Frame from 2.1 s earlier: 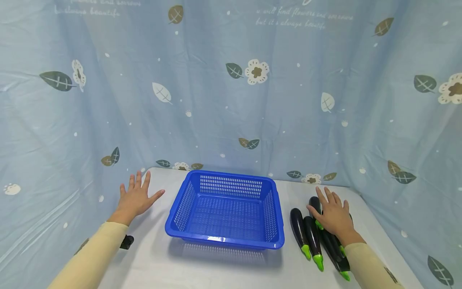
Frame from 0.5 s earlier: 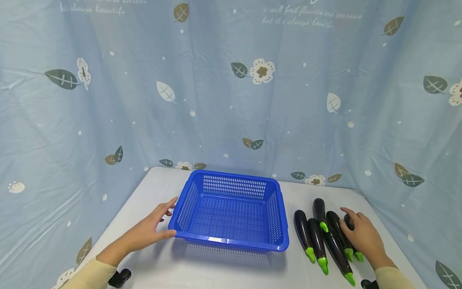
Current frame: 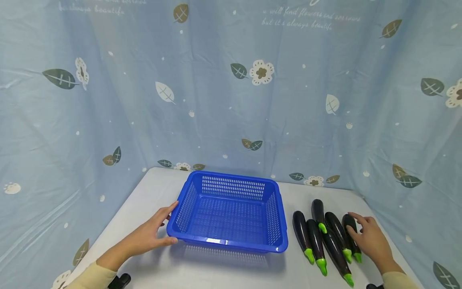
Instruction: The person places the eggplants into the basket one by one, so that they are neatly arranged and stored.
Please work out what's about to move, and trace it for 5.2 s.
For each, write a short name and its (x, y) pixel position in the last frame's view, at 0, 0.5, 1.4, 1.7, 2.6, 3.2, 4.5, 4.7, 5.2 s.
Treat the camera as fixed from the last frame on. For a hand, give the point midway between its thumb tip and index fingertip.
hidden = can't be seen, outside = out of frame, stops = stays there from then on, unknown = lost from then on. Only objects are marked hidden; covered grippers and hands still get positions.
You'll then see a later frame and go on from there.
dark purple eggplant with green stem: (352, 236) (352, 236) (352, 236) (353, 236) (352, 232) (347, 228) (331, 219) (329, 218) (323, 213)
right hand: (353, 223) (353, 226) (350, 225) (351, 225) (352, 221) (346, 218) (330, 210) (327, 208) (322, 204)

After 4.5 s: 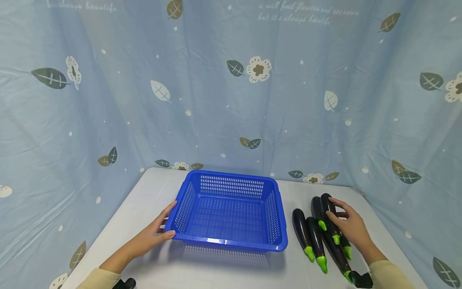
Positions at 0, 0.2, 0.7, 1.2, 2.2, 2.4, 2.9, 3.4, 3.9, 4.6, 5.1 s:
dark purple eggplant with green stem: (331, 217) (329, 216) (323, 211) (316, 209) (298, 204) (295, 204) (288, 202) (282, 201) (279, 196) (270, 193) (264, 192)
right hand: (329, 207) (327, 206) (322, 201) (314, 199) (295, 194) (292, 194) (285, 192) (279, 192) (275, 187) (266, 184) (258, 183)

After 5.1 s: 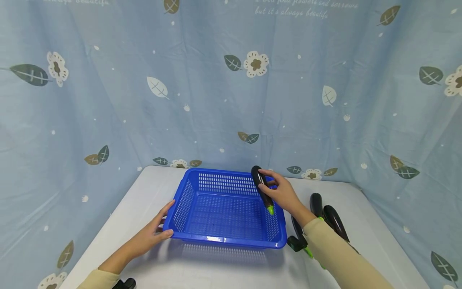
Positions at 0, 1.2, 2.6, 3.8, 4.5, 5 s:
dark purple eggplant with green stem: (263, 189) (250, 179) (235, 185) (223, 188) (217, 191) (213, 193)
right hand: (257, 179) (245, 171) (229, 177) (215, 181) (209, 184) (205, 186)

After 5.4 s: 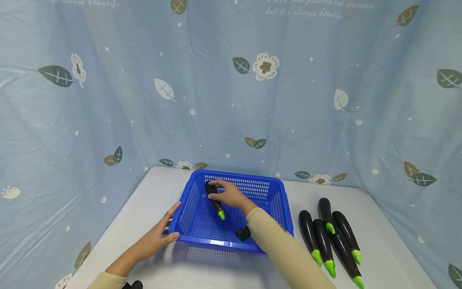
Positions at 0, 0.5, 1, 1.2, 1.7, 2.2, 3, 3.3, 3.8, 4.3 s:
dark purple eggplant with green stem: (214, 199) (212, 201) (209, 205) (208, 207) (204, 211) stops
right hand: (206, 192) (203, 194) (199, 198) (200, 200) (200, 203) (203, 202) (208, 201) (210, 202) (216, 201) (224, 199)

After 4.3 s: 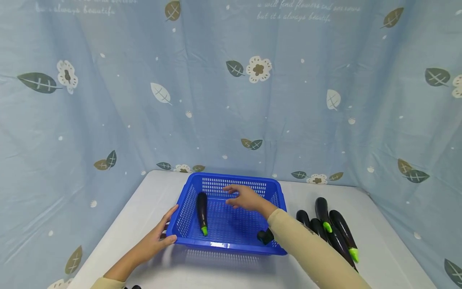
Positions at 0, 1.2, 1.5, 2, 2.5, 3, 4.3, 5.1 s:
right hand: (222, 198) (243, 194) (249, 190) (260, 188) (269, 185) (277, 185) (308, 195) (332, 202)

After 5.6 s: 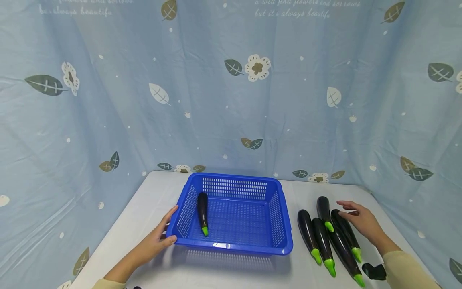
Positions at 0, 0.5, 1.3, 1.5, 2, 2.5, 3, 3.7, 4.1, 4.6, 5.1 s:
dark purple eggplant with green stem: (346, 233) (346, 233) (346, 232) (345, 233) (345, 234) (348, 232) (349, 228) (345, 224) (341, 224) (331, 221) (321, 215)
right hand: (340, 209) (340, 216) (340, 219) (340, 220) (340, 218) (344, 215) (344, 212) (341, 207) (335, 203) (325, 199) (317, 193)

